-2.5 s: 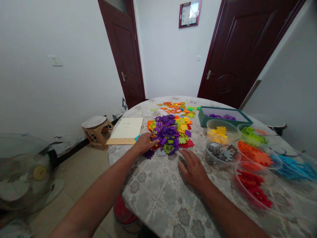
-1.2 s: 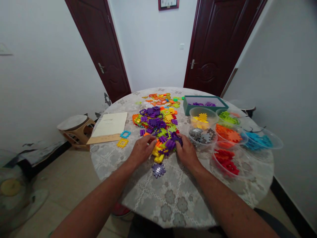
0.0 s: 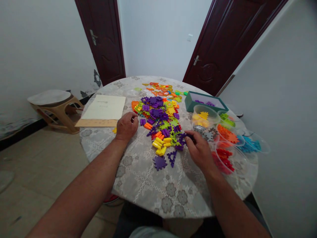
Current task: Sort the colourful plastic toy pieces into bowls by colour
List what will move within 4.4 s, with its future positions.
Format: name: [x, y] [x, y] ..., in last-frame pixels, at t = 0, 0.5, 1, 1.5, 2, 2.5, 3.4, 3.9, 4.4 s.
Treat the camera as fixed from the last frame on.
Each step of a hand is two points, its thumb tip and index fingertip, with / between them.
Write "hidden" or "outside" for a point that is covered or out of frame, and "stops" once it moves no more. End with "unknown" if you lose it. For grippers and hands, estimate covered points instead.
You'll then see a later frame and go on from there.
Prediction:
bunch of flat purple gear pieces: [182, 139] [179, 148] [186, 144] [188, 145] [191, 141] [175, 162] [183, 167] stops
purple triangular gear piece: [172, 158] [172, 158] [172, 158] [172, 158] [172, 158] hidden hidden [181, 168] [179, 164]
yellow square frame piece: [115, 130] [115, 130] [115, 130] [115, 130] [115, 130] [115, 130] [135, 137] [144, 140] [143, 140]
blue square frame piece: [121, 121] [121, 121] [121, 121] [121, 121] [121, 121] [121, 121] [139, 125] [143, 127] [147, 129]
left hand: [135, 118]/[137, 118] [137, 119]/[138, 119] [137, 119]/[138, 119] [137, 119]/[139, 119] [137, 119]/[139, 119] [115, 111]/[117, 110] [137, 125]/[138, 124] [145, 123]/[146, 125] [145, 123]/[146, 125]
right hand: [187, 139]/[184, 133] [180, 147]/[177, 140] [184, 145]/[183, 141] [188, 142]/[187, 140] [191, 142]/[190, 133] [172, 165]/[167, 154] [182, 171]/[177, 157] [185, 166]/[180, 158] [183, 170]/[181, 159]

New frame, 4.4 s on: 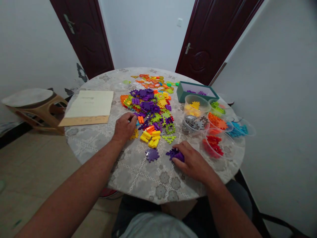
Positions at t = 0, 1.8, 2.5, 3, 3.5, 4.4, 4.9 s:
solid purple square gear piece: [152, 155] [152, 155] [159, 160] [164, 164] hidden hidden hidden
small bunch of lime green gear pieces: [169, 135] [169, 135] [169, 135] [169, 135] [169, 135] [169, 128] [169, 127]
right hand: [175, 159]/[173, 150] [204, 81]/[207, 78] [152, 166]/[143, 160] [165, 164]/[167, 161] unknown

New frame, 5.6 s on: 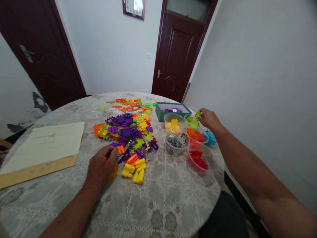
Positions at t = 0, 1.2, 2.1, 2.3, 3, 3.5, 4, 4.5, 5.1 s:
bunch of yellow ridged pieces: [135, 171] [139, 181] [138, 187] [125, 183] [125, 202] [165, 134] [180, 117] hidden hidden
left hand: [116, 150]/[117, 153] [116, 152]/[118, 155] [109, 150]/[112, 152] [107, 150]/[111, 152] [109, 149]/[113, 151] stops
right hand: [199, 117]/[199, 113] [146, 181]/[140, 178] [142, 190]/[131, 182] [130, 188]/[120, 181] [133, 209]/[115, 193] [170, 140]/[158, 130] [183, 119]/[179, 113] [165, 129]/[160, 125] [130, 167]/[130, 163]

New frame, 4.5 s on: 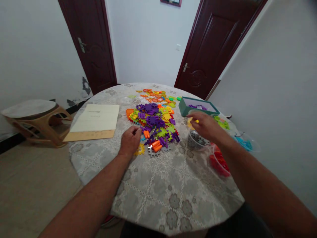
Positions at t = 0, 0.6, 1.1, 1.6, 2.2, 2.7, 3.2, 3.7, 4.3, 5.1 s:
orange ridged piece: [157, 146] [158, 147] [161, 141] [164, 134] hidden hidden hidden hidden hidden hidden
orange ridged piece: [147, 134] [147, 134] [153, 133] [162, 132] hidden hidden hidden hidden hidden hidden
left hand: [141, 129]/[142, 133] [140, 130]/[142, 133] [139, 129]/[140, 131] [140, 129]/[140, 131] [141, 128]/[140, 131] [140, 130]/[140, 132] [151, 140]/[152, 138] [149, 134]/[149, 137] [143, 131]/[144, 134] [143, 131]/[144, 134]
right hand: [191, 122]/[186, 117] [155, 149]/[154, 146] [144, 134]/[144, 131] [163, 137]/[160, 130] [233, 131]/[230, 130] [181, 152]/[173, 145] [161, 143]/[163, 135] [177, 153]/[173, 142] [179, 153]/[175, 141] [183, 150]/[177, 146]

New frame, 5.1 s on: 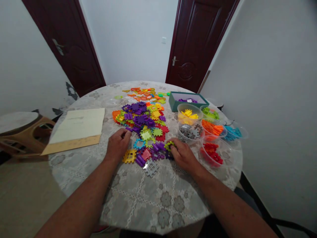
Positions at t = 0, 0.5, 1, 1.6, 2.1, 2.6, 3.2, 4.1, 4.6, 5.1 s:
large bunch of lime green gear pieces: [169, 146] [158, 137] [155, 136] [146, 136] [144, 137] [147, 137] [151, 142] [150, 131] [210, 108] [205, 112]
left hand: [129, 133]/[131, 136] [129, 133]/[131, 136] [129, 133]/[131, 137] [129, 133]/[132, 137] [135, 137]/[137, 137] [138, 140]/[140, 137] [145, 148]/[145, 148] [142, 144]/[143, 143] [139, 139]/[138, 138] [139, 139]/[139, 139]
right hand: [172, 147]/[166, 144] [162, 139]/[157, 135] [160, 136]/[159, 131] [148, 138]/[147, 134] [146, 141]/[146, 132] [149, 138]/[150, 135] [152, 142]/[151, 141] [153, 132]/[151, 125] [210, 106]/[210, 102] [204, 109]/[206, 108]

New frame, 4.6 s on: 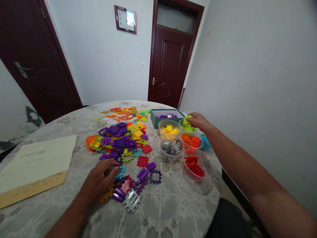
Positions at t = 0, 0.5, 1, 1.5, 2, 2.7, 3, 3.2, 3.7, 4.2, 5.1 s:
yellow square frame piece: [106, 192] [106, 192] [106, 192] [106, 192] [105, 186] hidden hidden hidden hidden hidden hidden
pair of purple ridged pieces: [147, 171] [147, 171] [147, 171] [147, 171] [147, 171] [147, 171] [147, 171] [146, 175] [143, 177] [149, 170] [114, 230]
purple ridged piece: [119, 195] [119, 195] [119, 195] [119, 195] [119, 195] [119, 195] [119, 195] [119, 195] [119, 195] [119, 195] [117, 215]
left hand: [119, 167]/[119, 166] [119, 168]/[119, 167] [112, 163]/[114, 164] [105, 161]/[111, 159] [104, 160]/[110, 158] [108, 161]/[111, 160] [108, 161]/[112, 162] stops
right hand: [186, 121]/[186, 118] [183, 124]/[184, 123] [184, 121]/[180, 119] [110, 197]/[107, 188] [108, 189]/[111, 189] [170, 126]/[167, 122] [153, 158]/[146, 156] [154, 170]/[149, 169] [146, 177]/[138, 172] [150, 176]/[143, 169] outside/[112, 229]

